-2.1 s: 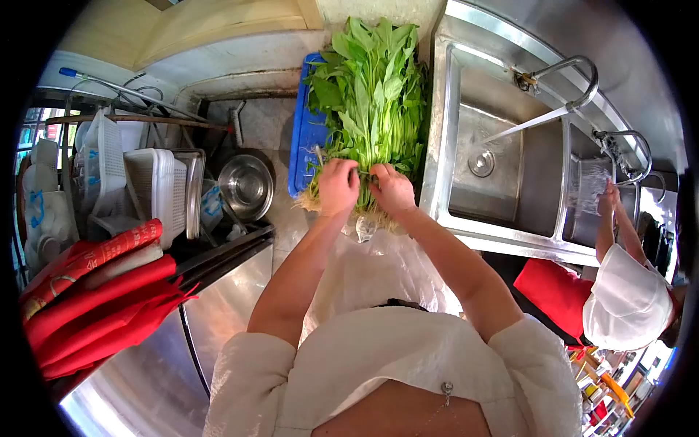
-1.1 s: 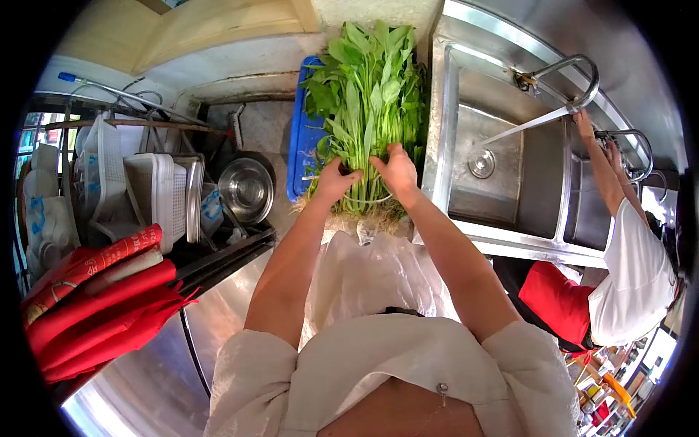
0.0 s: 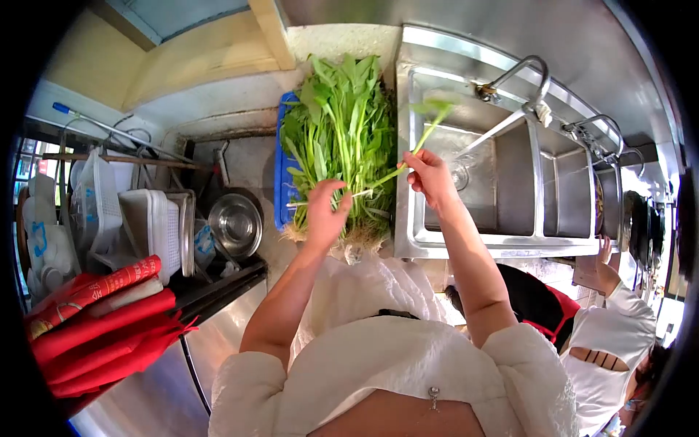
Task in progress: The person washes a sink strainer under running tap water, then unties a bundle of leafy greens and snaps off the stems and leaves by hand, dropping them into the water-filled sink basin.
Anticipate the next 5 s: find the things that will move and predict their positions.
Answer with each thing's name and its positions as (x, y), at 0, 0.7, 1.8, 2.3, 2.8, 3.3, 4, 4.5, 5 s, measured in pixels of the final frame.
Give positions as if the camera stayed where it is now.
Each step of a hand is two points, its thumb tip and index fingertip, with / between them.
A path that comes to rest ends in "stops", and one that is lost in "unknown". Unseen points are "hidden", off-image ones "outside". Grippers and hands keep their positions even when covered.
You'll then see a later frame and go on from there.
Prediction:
thin leafy green stalk: (415, 151) (432, 164) (459, 165) (459, 174) (442, 178) (336, 203) hidden hidden hidden
handful of leafy green stalks: hidden hidden hidden hidden hidden hidden (378, 86) (413, 100) (453, 120)
left hand: (350, 197)/(342, 184) (400, 179)/(399, 174) (435, 171)/(432, 166) (443, 164)/(440, 160) (441, 178)/(436, 177) (343, 197)/(342, 201) (345, 168)/(345, 163) (382, 164)/(390, 168) (417, 171)/(412, 179)
right hand: (406, 153)/(407, 161) (507, 166)/(506, 158) (480, 167)/(478, 173) (474, 188)/(472, 186) (454, 186)/(451, 177) (382, 164)/(385, 163) (369, 104)/(377, 104) (424, 107)/(419, 112) (456, 164)/(456, 154)

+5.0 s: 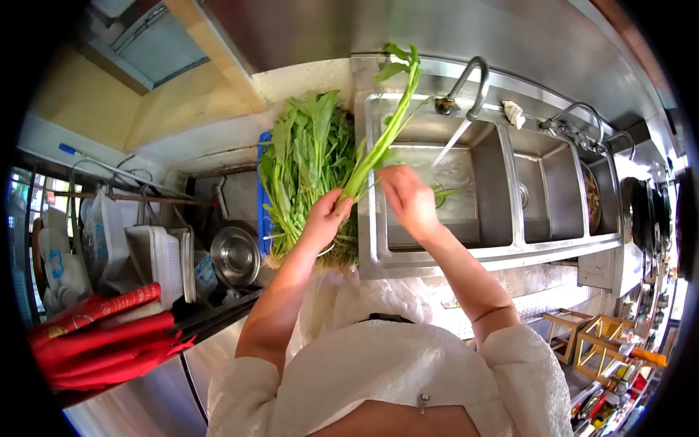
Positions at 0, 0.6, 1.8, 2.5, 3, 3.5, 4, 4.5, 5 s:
handful of leafy green stalks: (382, 145) (368, 161) (378, 189) (380, 190) (377, 201) (395, 192) (389, 207) (385, 204) (377, 207)
left hand: (351, 200)/(349, 207) (301, 229)/(308, 229) (327, 232)/(333, 241) (332, 231)/(338, 245) (341, 232)/(346, 243) (369, 215)/(371, 224) (367, 224)/(359, 225) (359, 219)/(353, 218) (361, 215)/(355, 212)
right hand: (383, 189)/(381, 180) (428, 133)/(431, 120) (435, 161)/(435, 156) (417, 175)/(412, 167) (412, 185)/(414, 177) (423, 174)/(421, 172) (426, 181)/(421, 177) (423, 194)/(424, 190) (399, 201)/(397, 198)

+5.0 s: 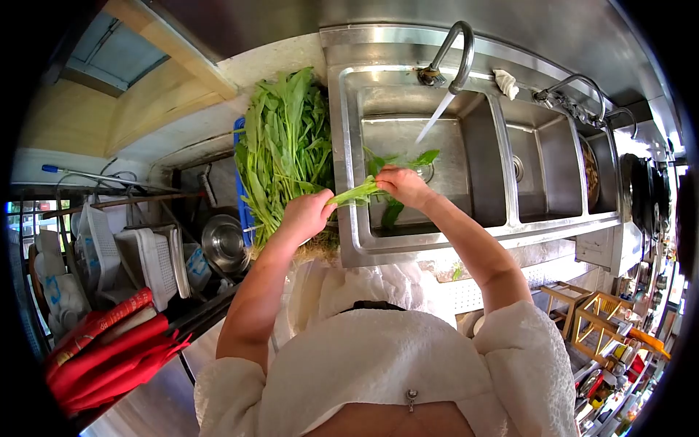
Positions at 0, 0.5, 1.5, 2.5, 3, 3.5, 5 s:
handful of leafy green stalks: (354, 193) (347, 195) (360, 183) (289, 220) (238, 270) (267, 251) (285, 226)
left hand: (335, 205)/(329, 201) (328, 209)/(321, 212) (352, 192)/(353, 199) (299, 225)/(297, 217) (251, 259)/(251, 264) (278, 250)/(278, 254) (304, 222)/(313, 227)
right hand: (378, 185)/(376, 181) (427, 145)/(425, 139) (403, 149)/(396, 151) (402, 164)/(401, 156) (276, 229)/(287, 219) (285, 221)/(296, 211) (325, 195)/(324, 198)

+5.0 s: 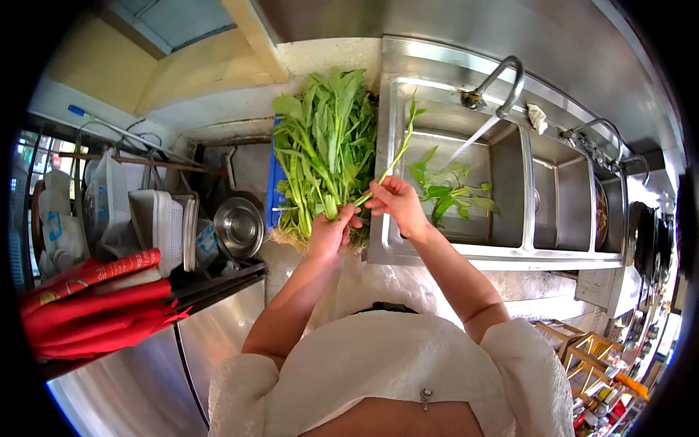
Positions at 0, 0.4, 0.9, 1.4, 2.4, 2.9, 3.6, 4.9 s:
handful of leafy green stalks: (330, 206) (348, 189) (390, 175) (290, 221) (309, 199) (290, 219) (289, 219) (328, 213)
thin leafy green stalk: (395, 161) (407, 179) (427, 183) hidden hidden hidden hidden hidden
handful of leafy green stalks: hidden hidden hidden hidden (387, 132) (375, 194) (368, 208) (390, 201)
left hand: (350, 206)/(356, 213) (369, 191)/(370, 199) (408, 179)/(408, 191) (314, 213)/(318, 217) (331, 197)/(336, 202) (308, 223)/(307, 228) (305, 219)/(307, 226) (346, 214)/(345, 217)
right hand: (375, 184)/(373, 187) (444, 176)/(438, 168) (452, 183)/(449, 171) (412, 180)/(413, 173) (338, 177)/(347, 170) (434, 189)/(433, 189) (409, 203)/(404, 202) (427, 194)/(424, 184)

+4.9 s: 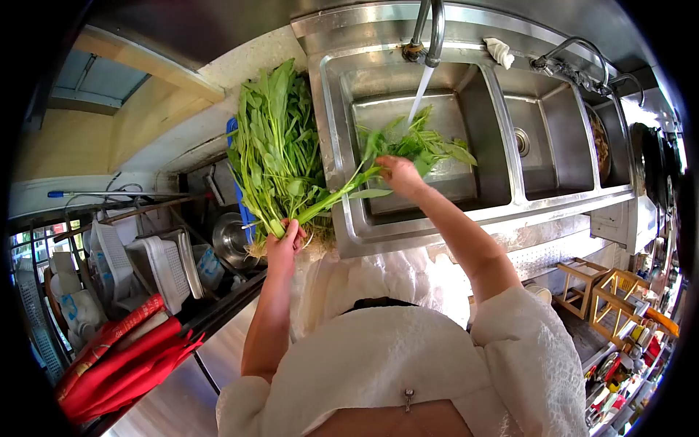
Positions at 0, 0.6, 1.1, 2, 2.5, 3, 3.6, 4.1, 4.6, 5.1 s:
handful of leafy green stalks: (276, 227) (294, 224) (293, 211) (304, 209) (308, 209) (316, 196) (326, 186) (263, 230) (222, 262) (232, 235)
handful of leafy green stalks: (341, 193) (350, 191) (351, 190) (349, 185) (349, 190) (349, 182) (348, 180) hidden hidden hidden
left hand: (294, 222)/(295, 226) (314, 219)/(315, 226) (309, 208)/(312, 212) (315, 203)/(316, 206) (327, 206)/(328, 216) (335, 190)/(337, 201) (341, 184)/(339, 192) (305, 233)/(312, 234) (231, 255)/(233, 257) (244, 231)/(249, 231)
right hand: (384, 173)/(379, 162) (390, 164)/(384, 157) (388, 169)/(384, 167) (383, 162)/(385, 155) (403, 143)/(404, 137) (391, 143)/(385, 152) (352, 163)/(350, 161) (331, 173)/(326, 170) (258, 231)/(268, 219) (263, 211)/(268, 203)

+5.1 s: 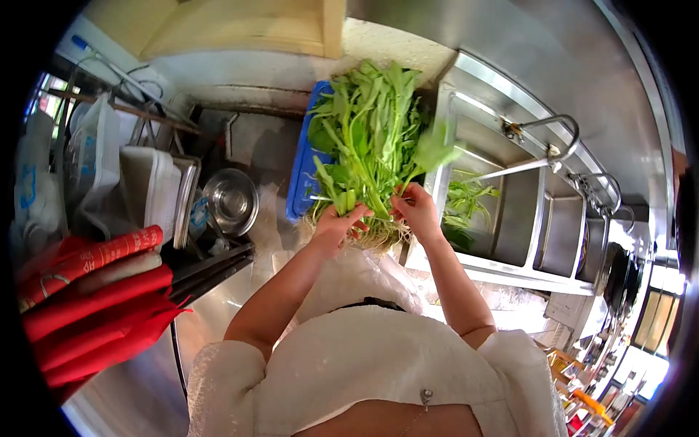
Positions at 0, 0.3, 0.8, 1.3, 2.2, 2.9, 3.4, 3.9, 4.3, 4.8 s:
handful of leafy green stalks: (341, 203) (364, 212) (386, 254) (332, 210) (384, 196) (434, 208) (440, 199) (432, 210) (347, 206) (414, 186)
leafy green stalks with roots: (406, 184) (423, 182) (365, 187) (388, 180) (451, 154) (494, 187) (475, 208) (479, 236) (419, 152) (440, 195)
left hand: (364, 206)/(364, 208) (382, 211)/(381, 212) (388, 260)/(387, 247) (349, 204)/(362, 211) (412, 200)/(413, 195) (454, 216)/(448, 211) (459, 210)/(456, 201) (450, 224)/(447, 217) (367, 215)/(365, 193) (436, 194)/(431, 189)
right hand: (393, 197)/(397, 191) (413, 194)/(415, 192) (368, 181)/(370, 178) (382, 198)/(379, 195) (453, 212)/(457, 200) (517, 200)/(519, 195) (486, 212)/(487, 203) (511, 167)/(503, 167) (589, 151)/(584, 144) (437, 188)/(436, 187)

